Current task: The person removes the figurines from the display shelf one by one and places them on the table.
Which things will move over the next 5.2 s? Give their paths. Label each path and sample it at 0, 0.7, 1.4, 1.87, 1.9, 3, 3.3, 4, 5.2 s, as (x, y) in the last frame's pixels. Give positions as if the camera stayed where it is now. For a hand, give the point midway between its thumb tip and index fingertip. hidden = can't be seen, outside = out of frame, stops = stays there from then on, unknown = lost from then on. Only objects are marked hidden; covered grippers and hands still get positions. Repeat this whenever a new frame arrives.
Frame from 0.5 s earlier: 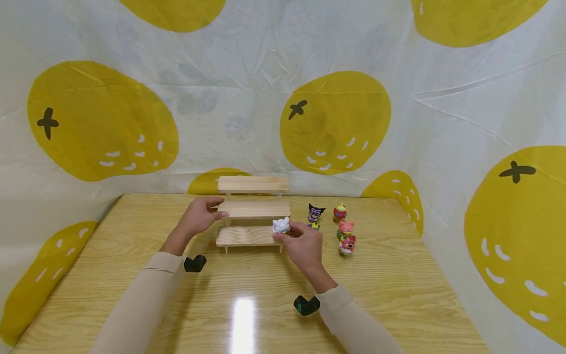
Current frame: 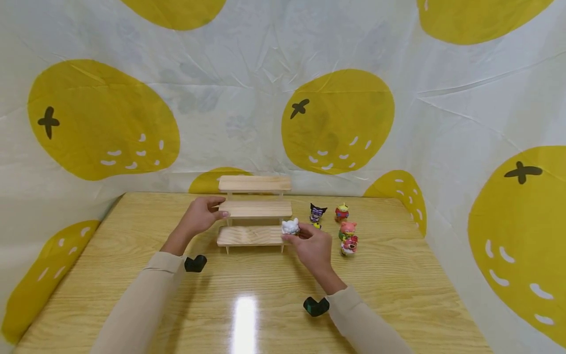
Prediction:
white cat figurine: (290, 228) (301, 230) (308, 235) (311, 236) (311, 236) (314, 237) stops
right hand: (296, 231) (308, 233) (316, 238) (317, 239) (317, 239) (321, 241) stops

